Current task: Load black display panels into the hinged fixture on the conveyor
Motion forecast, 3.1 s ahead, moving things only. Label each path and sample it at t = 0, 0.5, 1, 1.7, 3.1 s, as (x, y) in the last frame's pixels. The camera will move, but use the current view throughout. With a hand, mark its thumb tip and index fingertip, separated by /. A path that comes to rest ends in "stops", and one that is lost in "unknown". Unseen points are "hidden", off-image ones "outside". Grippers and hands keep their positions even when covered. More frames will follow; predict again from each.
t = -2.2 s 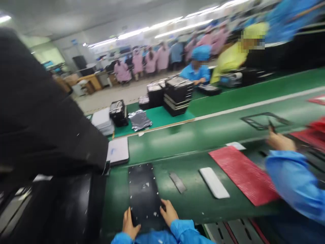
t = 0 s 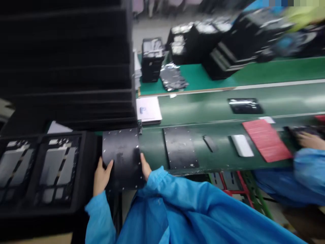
black hinged fixture: (122, 159) (163, 157) (180, 148) (184, 145) (188, 149)
flat black pry tool: (210, 144) (210, 144) (210, 144) (205, 144) (215, 152)
left hand: (110, 159)/(104, 156) (157, 156)/(150, 150) (174, 141)/(169, 139) (200, 155)/(185, 143) (192, 155)/(183, 141)

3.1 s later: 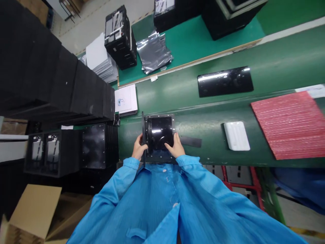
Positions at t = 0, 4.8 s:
black hinged fixture: (158, 139) (148, 139)
left hand: (147, 147)/(145, 133) (51, 170)/(50, 172)

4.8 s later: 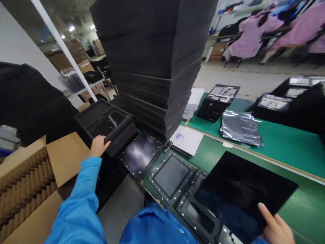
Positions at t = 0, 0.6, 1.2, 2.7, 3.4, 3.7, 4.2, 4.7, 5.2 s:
black hinged fixture: (185, 193) (185, 193) (185, 193) (185, 193) (185, 193) (187, 187) (201, 198) (213, 208) (216, 213)
glossy black display panel: hidden (207, 190) (223, 203) (260, 216) (227, 186) (219, 188) (219, 188) hidden hidden
black foam tray: (103, 121) (112, 123) stops
left hand: (109, 139)/(105, 139) (128, 149)/(126, 145) (174, 212)/(174, 209) (204, 189)/(201, 177) (189, 227)/(196, 228) (169, 170)/(166, 161) (189, 212)/(193, 205) (187, 224)/(187, 204) (176, 214)/(176, 208)

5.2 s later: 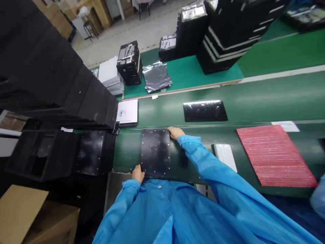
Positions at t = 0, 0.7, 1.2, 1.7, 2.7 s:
black hinged fixture: (155, 153) (142, 151) (142, 151) hidden hidden
black hinged fixture: (90, 152) (98, 152) (127, 148) (155, 145) (148, 148)
flat black pry tool: (183, 159) (183, 159) (183, 159) (183, 159) (174, 148)
left hand: (142, 172)/(141, 168) (84, 149)/(81, 149) unknown
right hand: (171, 134)/(167, 131) (135, 146)/(134, 142) unknown

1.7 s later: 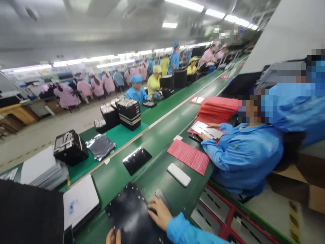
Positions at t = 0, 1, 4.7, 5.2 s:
black hinged fixture: (133, 217) (126, 235) stops
flat black pry tool: (161, 197) (150, 200) hidden hidden
glossy black display panel: (137, 160) (137, 160) hidden (137, 217)
left hand: (122, 224)/(118, 217) (156, 222)/(137, 211) outside outside
right hand: (150, 209)/(147, 204) (155, 204)/(148, 197) unknown

